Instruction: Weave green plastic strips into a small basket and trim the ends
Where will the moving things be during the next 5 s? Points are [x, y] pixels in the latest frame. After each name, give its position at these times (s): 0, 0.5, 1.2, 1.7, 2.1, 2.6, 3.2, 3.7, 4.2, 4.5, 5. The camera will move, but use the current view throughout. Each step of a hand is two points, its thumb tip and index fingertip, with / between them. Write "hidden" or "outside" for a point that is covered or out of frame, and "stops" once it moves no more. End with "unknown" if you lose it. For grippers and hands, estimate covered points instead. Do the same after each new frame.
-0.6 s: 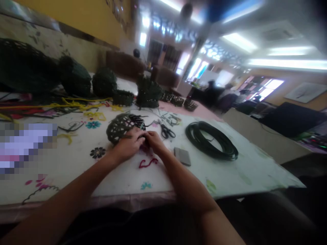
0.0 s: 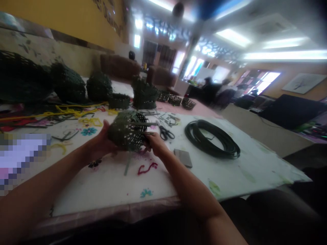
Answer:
small green woven basket with loose strip ends: [128, 132] [124, 136] [124, 135] [123, 132] [123, 133] [125, 136] [124, 137] [123, 135] [123, 136] [125, 138] [122, 136]
left hand: [109, 118]/[132, 128] [106, 126]/[128, 135] [110, 129]/[127, 134] [106, 127]/[120, 126] [109, 128]/[122, 127] [113, 130]/[123, 130] [109, 131]/[119, 131] [108, 127]/[121, 127] [108, 129]/[121, 129] [110, 132]/[118, 131] [109, 128]/[121, 128]
right hand: [142, 131]/[145, 138] [139, 133]/[142, 140] [138, 139]/[143, 139] [138, 138]/[141, 141] [139, 143]/[141, 142] [139, 146]/[141, 145] [137, 145]/[141, 145] [136, 145]/[140, 145] stops

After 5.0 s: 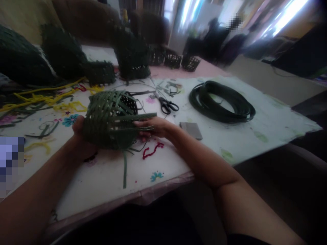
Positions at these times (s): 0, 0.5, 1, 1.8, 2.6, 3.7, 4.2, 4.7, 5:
small green woven basket with loose strip ends: [111, 120] [111, 120] [108, 119] [108, 116] [98, 112] [113, 106] [113, 97] [102, 111] [105, 114]
left hand: [85, 114]/[107, 109] [89, 113]/[100, 110] [75, 105]/[100, 104] [80, 110]/[102, 107] [60, 103]/[99, 104] [91, 109]/[98, 108] [108, 124]/[106, 111] [120, 133]/[128, 129] [91, 123]/[89, 110]
right hand: [131, 125]/[136, 127] [130, 128]/[132, 127] [129, 125]/[135, 126] [131, 127]/[133, 126] [129, 117]/[138, 126] [136, 107]/[138, 110] [138, 108]/[137, 108] [131, 113]/[130, 114] [132, 112]/[138, 119]

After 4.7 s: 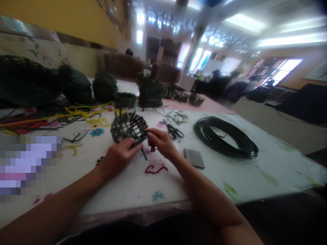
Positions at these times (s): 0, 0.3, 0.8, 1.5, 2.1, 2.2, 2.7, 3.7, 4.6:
small green woven basket with loose strip ends: [129, 129] [131, 132] [125, 128] [126, 131] [127, 131] [125, 130] [119, 131] [125, 132] [128, 135]
black-handled scissors: [172, 130] [172, 130] [171, 127] [173, 121] [163, 121] [160, 123] [146, 130] [140, 140] [139, 142]
left hand: [135, 147]/[142, 146] [121, 136]/[123, 128] [105, 125]/[103, 114] [121, 130]/[122, 130] [128, 130]/[129, 126] [126, 130]/[128, 127] [116, 129]/[118, 127] [120, 129]/[121, 131] [124, 133]/[127, 135]
right hand: [147, 133]/[145, 134] [148, 133]/[151, 139] [170, 130]/[171, 129] [172, 125]/[174, 118] [157, 130]/[159, 126] [156, 130]/[156, 123] [145, 140]/[143, 134] [136, 150]/[136, 140] [135, 155]/[134, 143]

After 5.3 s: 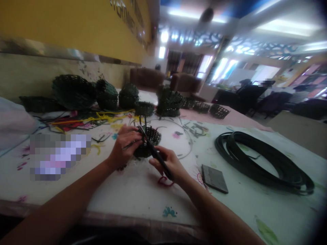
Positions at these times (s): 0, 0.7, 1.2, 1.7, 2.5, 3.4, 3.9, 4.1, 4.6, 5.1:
small green woven basket with loose strip ends: [146, 142] [146, 142] [147, 143] [147, 143] [146, 143] [149, 140] [147, 142] [142, 145] [141, 146] [141, 150]
black-handled scissors: [154, 152] [156, 150] [164, 150] [165, 152] [168, 146] [182, 144] stops
left hand: [142, 140]/[145, 142] [142, 140]/[144, 143] [144, 144]/[144, 147] [144, 144]/[144, 147] [143, 141]/[143, 145] [154, 160]/[158, 152] [132, 127]/[137, 135] [127, 123]/[135, 135] [124, 127]/[141, 142] [135, 131]/[140, 138]
right hand: [147, 161]/[148, 154] [150, 158]/[150, 152] [159, 164]/[159, 150] [160, 165]/[158, 151] [162, 151]/[162, 145] [158, 148]/[159, 154] [170, 140]/[167, 147] [169, 143]/[167, 150] [168, 144]/[167, 149] [158, 149]/[162, 158]

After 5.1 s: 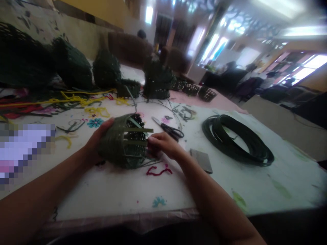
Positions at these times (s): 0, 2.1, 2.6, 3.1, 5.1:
small green woven basket with loose strip ends: [124, 141] [128, 144] [127, 142] [131, 145] [123, 142]

